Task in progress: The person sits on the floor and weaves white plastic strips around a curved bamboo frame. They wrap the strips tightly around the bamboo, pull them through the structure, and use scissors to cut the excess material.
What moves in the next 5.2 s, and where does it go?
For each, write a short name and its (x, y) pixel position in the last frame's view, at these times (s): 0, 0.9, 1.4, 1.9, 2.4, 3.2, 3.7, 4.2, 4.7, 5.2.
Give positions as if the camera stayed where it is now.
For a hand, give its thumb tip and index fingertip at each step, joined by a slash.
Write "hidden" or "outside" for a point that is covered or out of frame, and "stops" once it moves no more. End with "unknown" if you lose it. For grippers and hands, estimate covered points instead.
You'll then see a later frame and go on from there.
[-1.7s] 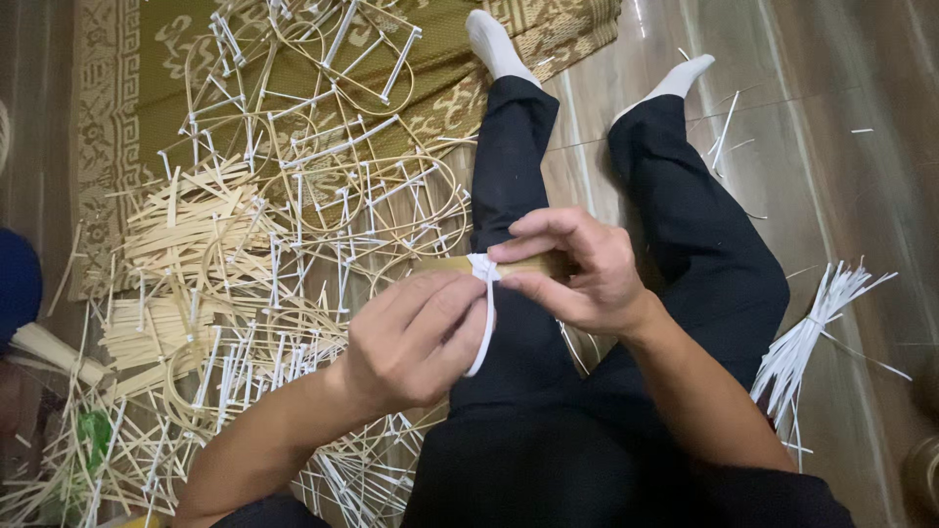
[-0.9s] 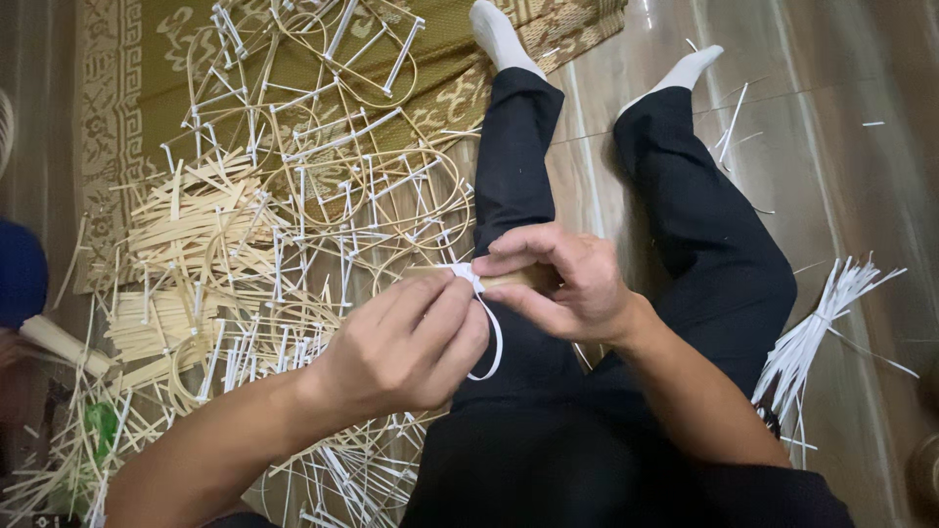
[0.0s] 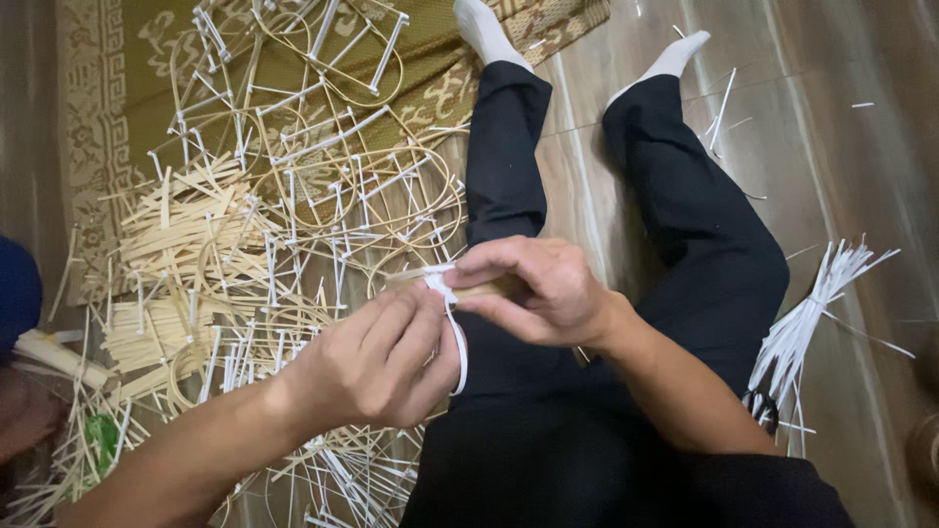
curved bamboo frame: (467, 289) (477, 291) (469, 286) (455, 294) (474, 303) (523, 203) (529, 197) (530, 192) (509, 199) (497, 199)
white plastic strip: (461, 340) (455, 342) (443, 262) (366, 179) (416, 388) (478, 272) (470, 281) (487, 299) (490, 316) (482, 316)
left hand: (439, 341)/(431, 315) (445, 270)/(453, 277) (423, 249)/(436, 249) (397, 208)/(406, 206) (454, 335)/(453, 317) (473, 230)/(487, 200) (465, 234)/(485, 202) (466, 225)/(477, 193) (442, 216)/(448, 237) (459, 227)/(451, 205)
right hand: (468, 302)/(468, 260) (477, 305)/(479, 275) (480, 313)/(486, 292) (481, 312)/(485, 302) (492, 321)/(504, 299) (493, 248)/(488, 239) (476, 256)/(471, 265) (481, 235)/(471, 260) (471, 256)/(467, 283) (461, 241)/(452, 262)

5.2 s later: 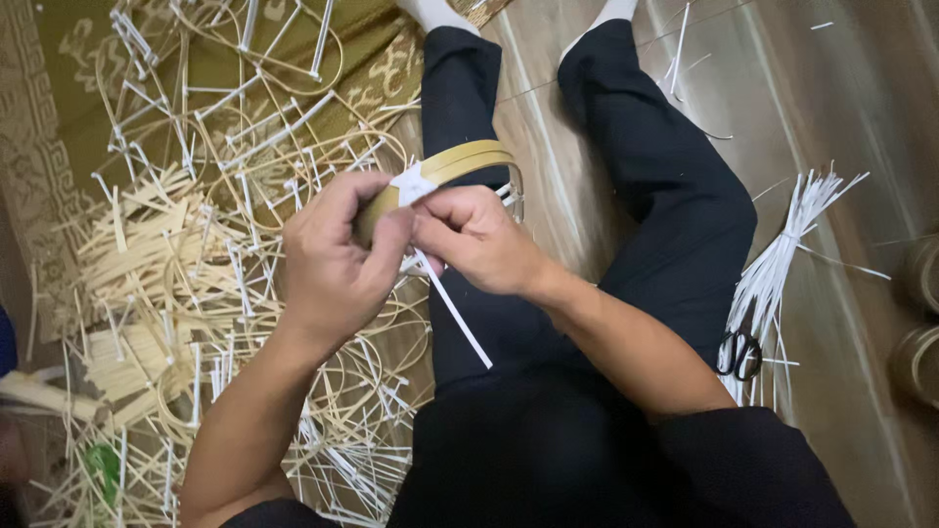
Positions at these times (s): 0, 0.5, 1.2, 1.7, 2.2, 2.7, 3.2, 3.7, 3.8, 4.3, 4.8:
curved bamboo frame: (440, 173) (290, 158) (379, 318) (394, 371) (391, 375) stops
white plastic strip: (445, 298) (192, 174) (523, 317) (544, 338) (529, 345) (494, 300) stops
left hand: (400, 210)/(389, 188) (85, 151)/(135, 162) (476, 280)/(488, 281) (503, 297)/(512, 284) (496, 323)/(502, 310) (487, 323)/(486, 314) (495, 313)/(489, 308) (499, 303)/(492, 302) (496, 312)/(491, 309) (493, 315)/(490, 312) (489, 323)/(487, 314)
right hand: (411, 223)/(406, 246) (555, 234)/(535, 239) (505, 275)/(493, 252) (510, 296)/(495, 286) stops

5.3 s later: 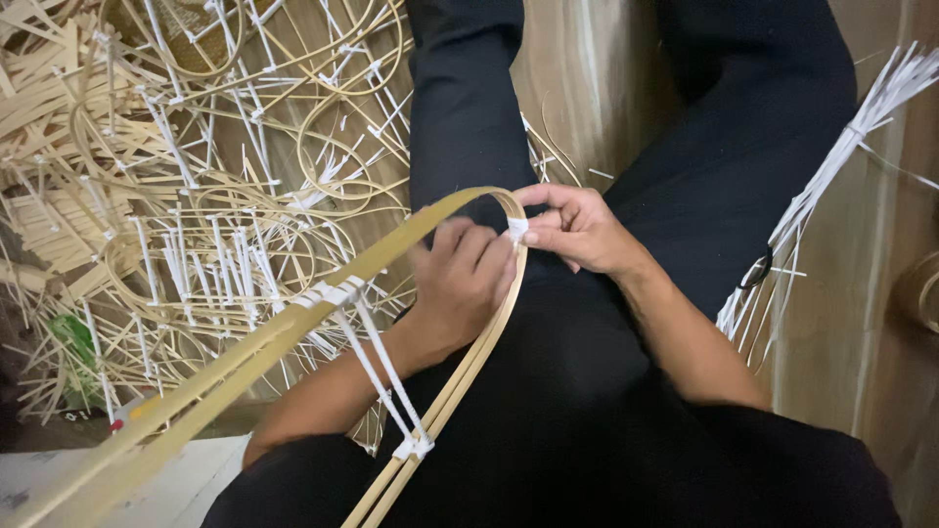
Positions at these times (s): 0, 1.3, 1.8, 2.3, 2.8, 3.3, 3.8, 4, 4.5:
curved bamboo frame: (370, 311) (390, 307) (406, 309) (407, 311) (401, 315) (380, 324) (360, 330) (348, 321) (313, 290)
white plastic strip: (515, 238) (513, 247) (512, 247) (513, 249) (518, 234) (467, 184) (464, 217) (452, 186) (445, 147)
left hand: (514, 258)/(508, 247) (507, 214)/(502, 199) (510, 204)/(509, 195) (507, 204)/(508, 196) (504, 215)/(495, 199) (462, 190)/(462, 181) (483, 204)/(489, 204) (489, 203)/(490, 197) (421, 110)/(420, 114)
right hand: (527, 231)/(509, 202) (528, 232)/(510, 190) (530, 237)/(515, 186) (529, 239)/(514, 189) (526, 238)/(510, 189) (516, 244)/(499, 198) (520, 243)/(504, 195) (522, 244)/(509, 194) (619, 201)/(628, 143)

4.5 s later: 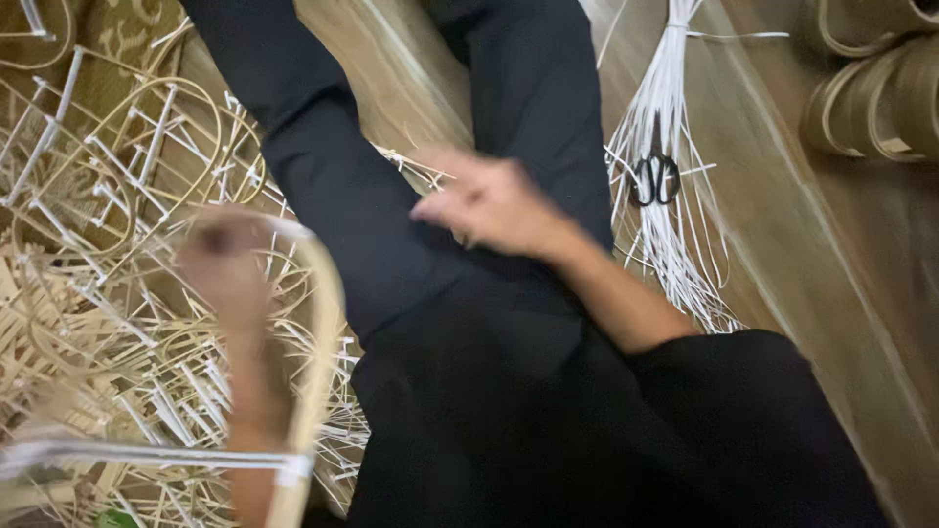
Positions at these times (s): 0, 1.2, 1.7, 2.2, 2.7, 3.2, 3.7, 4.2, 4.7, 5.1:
curved bamboo frame: (220, 411) (347, 230) (351, 229) (341, 233) (338, 234) (336, 236) (335, 231) (340, 215) (236, 259) (231, 287)
white plastic strip: (286, 230) (493, 216) (497, 211) (499, 223) (498, 224) (498, 225) hidden hidden hidden hidden
black scissors: (654, 172) (694, 181) (641, 240) (554, 283) (543, 271) (549, 261) (561, 274) (612, 210) (608, 217) (603, 224)
left hand: (243, 213)/(246, 216) (460, 250)/(464, 225) (499, 258)/(492, 244) (486, 237)/(489, 239) (484, 236)/(486, 240) (481, 239)/(488, 243) (405, 202)/(415, 196) (403, 261)/(404, 251) (37, 367)/(55, 369) (16, 407)/(37, 436)
right hand: (432, 206)/(418, 155) (685, 206)/(692, 203) (627, 252)/(635, 242) (548, 311)/(558, 325) (535, 290)/(551, 312) (542, 271)/(567, 293) (562, 297)/(579, 314) (605, 214)/(607, 204) (584, 204)/(588, 202) (576, 118)/(581, 97)

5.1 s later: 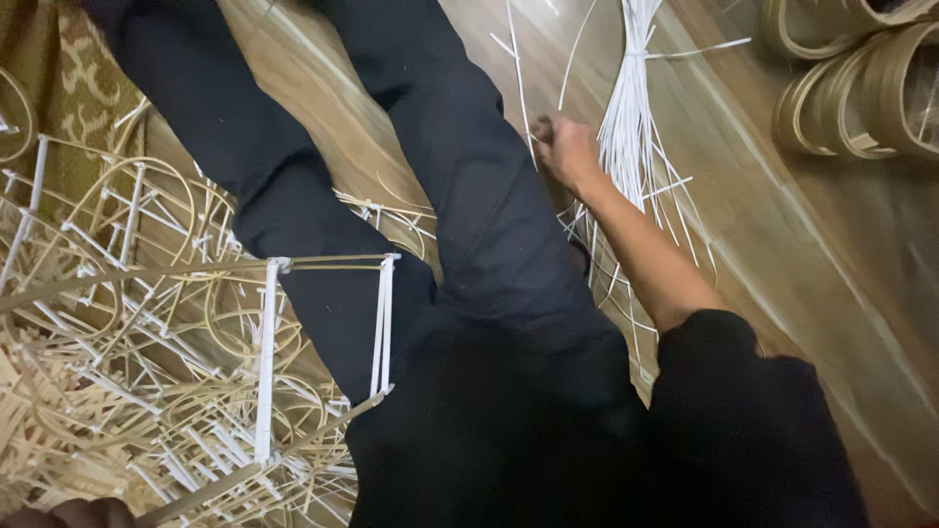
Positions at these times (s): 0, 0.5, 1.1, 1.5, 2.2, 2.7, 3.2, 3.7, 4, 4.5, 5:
curved bamboo frame: (220, 359) (218, 357) (220, 345) (215, 340) (222, 374) (123, 361) (120, 382) (148, 348) (130, 357) (173, 365) (193, 355)
white plastic strip: (519, 81) (519, 81) (519, 81) (519, 81) (519, 81) (507, 54) outside (230, 493) outside outside outside
left hand: (17, 515)/outside (24, 504)/outside (45, 480)/(54, 523) (37, 482)/(45, 525) outside outside (147, 474)/(166, 456) (193, 437)/(225, 399) (129, 458)/(180, 417) (219, 447)/(249, 410) (248, 410)/(266, 399)
right hand: (539, 144)/(540, 123) (535, 137)/(542, 108) (599, 84)/(609, 59) (621, 82)/(626, 66) outside (522, 98)/(545, 97) (575, 3)/outside (306, 410)/(308, 395) (347, 392)/(350, 381) (334, 381)/(280, 342) (308, 416)/(328, 414)

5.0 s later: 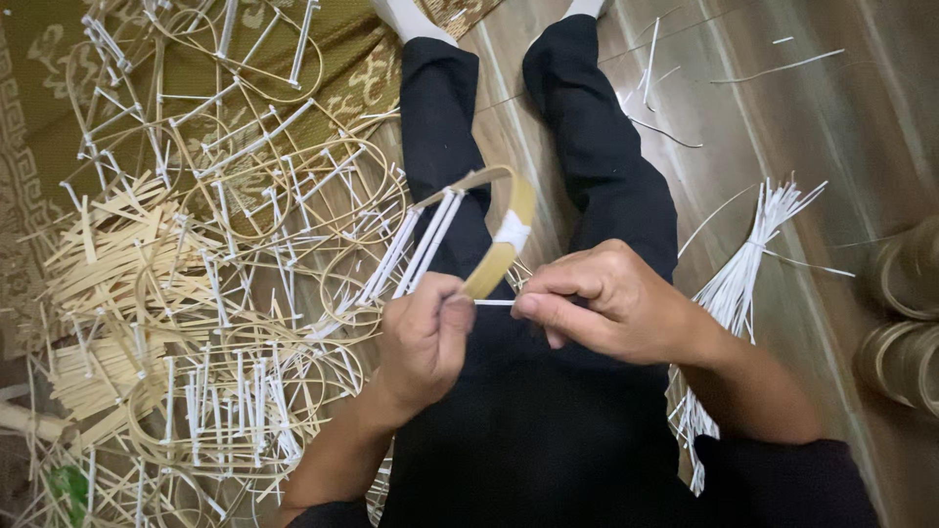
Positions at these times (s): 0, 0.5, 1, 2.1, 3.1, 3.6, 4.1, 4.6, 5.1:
curved bamboo frame: (458, 239) (462, 239) (494, 232) (586, 245) (452, 227) (506, 152) (519, 169) (405, 123) (491, 186)
white plastic strip: (506, 304) (513, 289) (520, 298) (514, 221) (361, 119) (473, 299) (463, 311) (589, 219) (501, 258)
left hand: (466, 292)/(467, 297) (469, 288)/(474, 296) (480, 287)/(487, 299) (537, 269)/(551, 285) (555, 257)/(548, 255) (460, 177)/(475, 211) (478, 205)/(489, 226) (375, 174)/(390, 194) (462, 239)/(470, 250)
right hand: (525, 308)/(522, 321) (528, 294)/(523, 308) (529, 297)/(532, 310) (499, 190)/(479, 173) (493, 233)/(481, 226) (531, 275)/(522, 261) (526, 251)/(513, 235) (760, 425)/(730, 331) (516, 271)/(512, 281)

